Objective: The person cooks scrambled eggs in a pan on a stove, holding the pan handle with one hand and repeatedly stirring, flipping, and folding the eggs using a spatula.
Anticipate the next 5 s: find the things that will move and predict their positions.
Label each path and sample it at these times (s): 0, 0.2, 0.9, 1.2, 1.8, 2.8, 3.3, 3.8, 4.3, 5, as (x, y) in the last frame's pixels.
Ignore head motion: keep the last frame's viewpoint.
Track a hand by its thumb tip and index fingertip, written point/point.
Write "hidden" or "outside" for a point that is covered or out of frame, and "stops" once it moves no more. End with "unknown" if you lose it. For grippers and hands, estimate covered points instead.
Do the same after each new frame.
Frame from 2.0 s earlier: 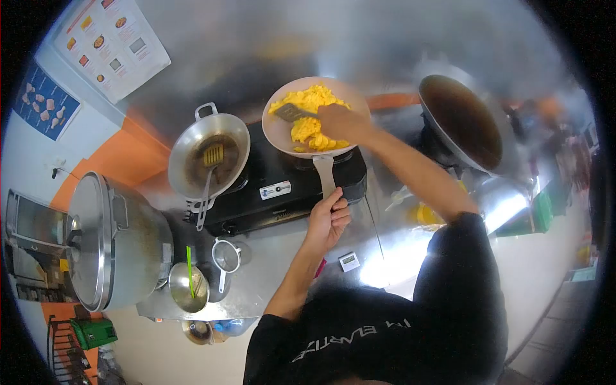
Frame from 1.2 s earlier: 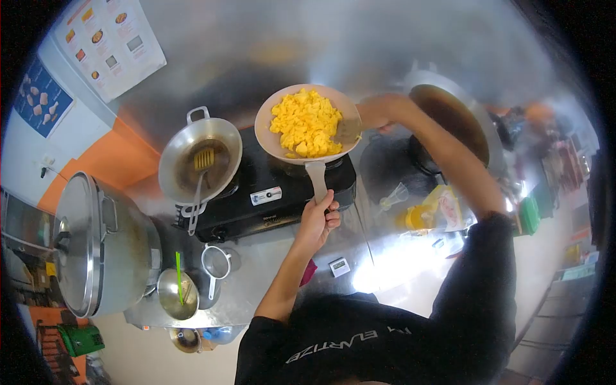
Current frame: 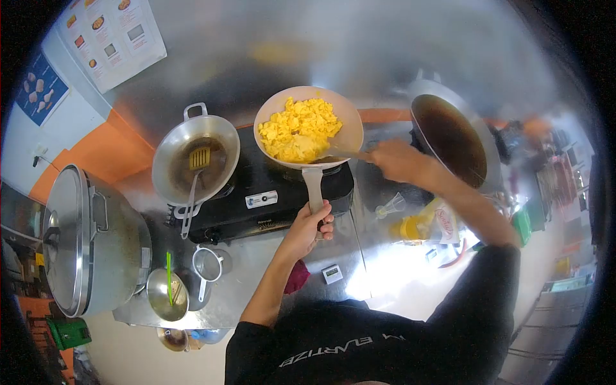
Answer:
gray slotted spatula: (348, 154) (329, 139) (343, 123) (331, 118) (364, 134) (311, 95) (334, 120) (365, 125) (322, 118) (319, 140)
scrambled eggs: (298, 129) (297, 127) (294, 127) (291, 127) (304, 132) (299, 133) (307, 137) (312, 135) (306, 133) (304, 135)
right hand: (387, 162)/(361, 153) (356, 160)/(339, 143) (356, 129)/(353, 128) (341, 127)/(336, 120) (415, 146)/(388, 134) (339, 95)/(337, 90) (351, 114)/(351, 110) (419, 130)/(400, 120) (352, 126)/(340, 113) (355, 152)/(338, 138)

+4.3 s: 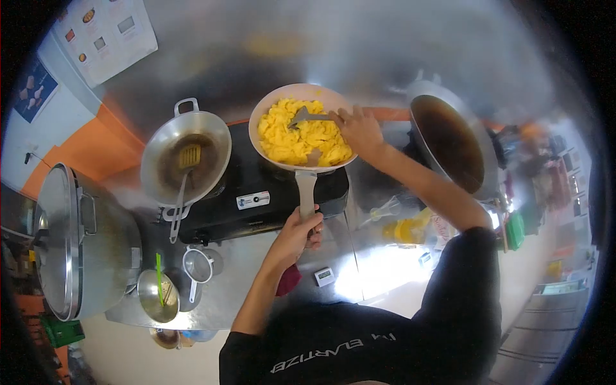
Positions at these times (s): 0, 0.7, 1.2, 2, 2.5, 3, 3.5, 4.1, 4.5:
gray slotted spatula: (319, 117) (314, 142) (366, 141) (317, 154) (312, 136) (327, 148) (313, 132) (327, 102) (328, 126)
left hand: (322, 216)/(318, 210) (319, 214)/(320, 209) (308, 216)/(316, 217) (315, 215)/(319, 211) (323, 217)/(322, 209) (319, 216)/(320, 209) (321, 219)/(321, 209) (318, 205)/(319, 210) (319, 205)/(319, 210)
right hand: (350, 127)/(338, 112) (352, 155)/(335, 140) (408, 168)/(404, 157) (336, 147)/(344, 155) (329, 146)/(329, 143) (370, 167)/(353, 149) (342, 145)/(330, 131) (347, 111)/(352, 106) (341, 125)/(347, 125)

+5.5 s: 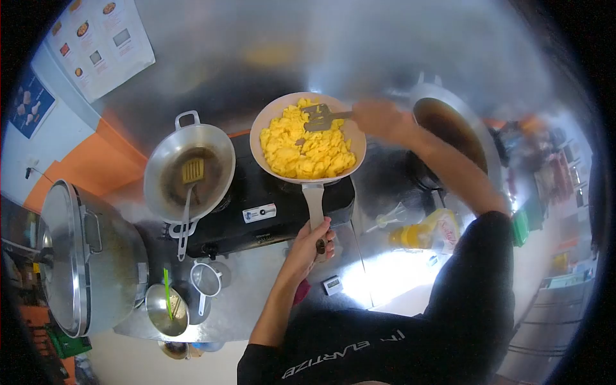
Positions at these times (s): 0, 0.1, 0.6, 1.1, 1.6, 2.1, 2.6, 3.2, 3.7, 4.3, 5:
gray slotted spatula: (337, 116) (348, 110) (366, 119) (326, 140) (316, 132) (323, 103) (318, 124) (344, 104) (350, 149) (327, 138) (326, 150)
scrambled eggs: (305, 142) (306, 143) (303, 142) (302, 143) (295, 145) (298, 146) (301, 149) (300, 148) (299, 145) (292, 143) (293, 140)
left hand: (328, 219)/(327, 224) (329, 218)/(328, 223) (330, 221)/(330, 221) (330, 224)/(327, 225) (328, 223)/(325, 224) (320, 225)/(318, 226) (319, 225)/(318, 226) (318, 222)/(322, 221) (311, 223)/(314, 221) (311, 223)/(315, 221) (317, 225)/(320, 222)
right hand: (358, 121)/(359, 115) (363, 111)/(363, 104) (370, 122)/(378, 114) (330, 146)/(324, 136) (346, 146)/(335, 132) (355, 106)/(345, 95) (329, 116)/(331, 112) (357, 99)/(375, 87) (354, 144)/(352, 137) (354, 141)/(353, 132) (359, 157)/(345, 144)

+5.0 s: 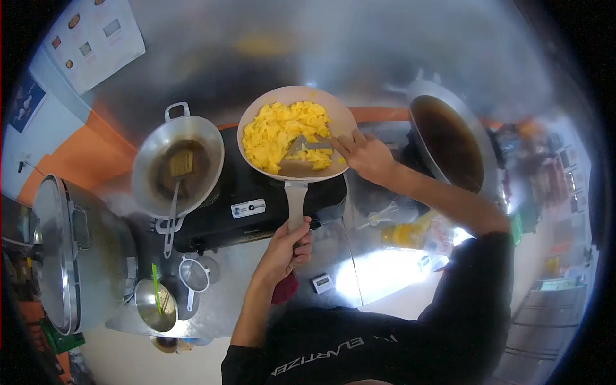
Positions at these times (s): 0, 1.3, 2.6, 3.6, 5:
beige frying pan: (297, 134) (290, 135) (299, 143) (292, 149) (283, 137)
gray slotted spatula: (319, 145) (339, 122) (283, 141) (272, 114) (282, 116)
scrambled eggs: (284, 135) (281, 140) (290, 139) (295, 139) (279, 147)
left hand: (306, 225)/(310, 221) (301, 216)/(306, 219) (314, 224)/(307, 227) (340, 218)/(340, 210) (319, 219)/(316, 224)
right hand: (353, 154)/(338, 140) (383, 128)/(362, 114) (312, 149)/(310, 144) (268, 130)/(270, 130) (314, 116)/(300, 111)

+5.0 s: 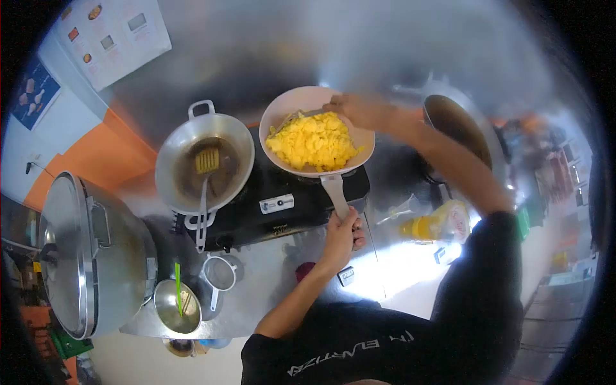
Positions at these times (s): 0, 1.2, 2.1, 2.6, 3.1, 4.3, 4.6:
beige frying pan: (318, 132) (325, 132) (324, 131) (330, 135) (336, 140) (346, 140) (339, 137)
gray slotted spatula: (314, 113) (334, 136) (361, 138) (340, 123) (353, 142) (382, 132) (349, 131)
scrambled eggs: (312, 141) (318, 132) (317, 135) (323, 136) (315, 134) (330, 137) (311, 137)
left hand: (354, 208)/(350, 214) (318, 215)/(322, 214) (326, 215)/(329, 214) (346, 221)/(347, 221) (356, 223)/(352, 227) (340, 200)/(364, 207) (360, 214)/(354, 218)
right hand: (344, 113)/(331, 108) (356, 130)/(366, 130) (381, 135)/(391, 131) (368, 130)/(357, 123) (367, 157)/(353, 141) (390, 139)/(389, 134) (349, 136)/(349, 130)

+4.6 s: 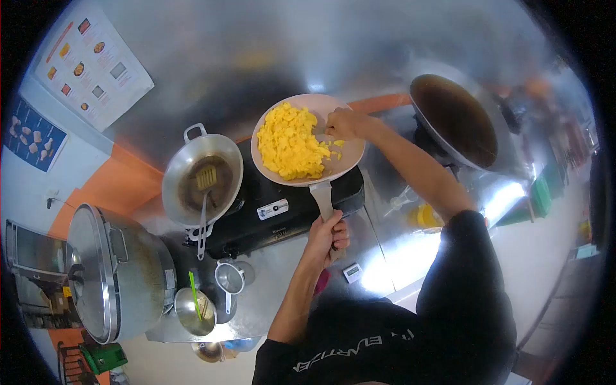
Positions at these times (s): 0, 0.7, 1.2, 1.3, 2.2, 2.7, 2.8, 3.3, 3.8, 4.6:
beige frying pan: (309, 140) (306, 139) (304, 139) (303, 139) (297, 139) (300, 140) (300, 141) (296, 141) (294, 142) (308, 147)
gray slotted spatula: (326, 130) (354, 144) (332, 119) (342, 115) (320, 122) (320, 152) (312, 137) (300, 100) (340, 136) (343, 141)
scrambled eggs: (291, 142) (298, 148) (301, 145) (299, 145) (305, 151) (297, 150) (291, 148) (299, 146) (292, 149) (304, 149)
right hand: (326, 135)/(327, 128) (391, 144)/(368, 132) (351, 128)/(338, 115) (355, 117)/(353, 111) (336, 111)/(333, 105) (343, 160)/(327, 149) (334, 146)/(325, 134) (332, 99)/(327, 95) (361, 137)/(341, 132) (363, 143)/(348, 136)

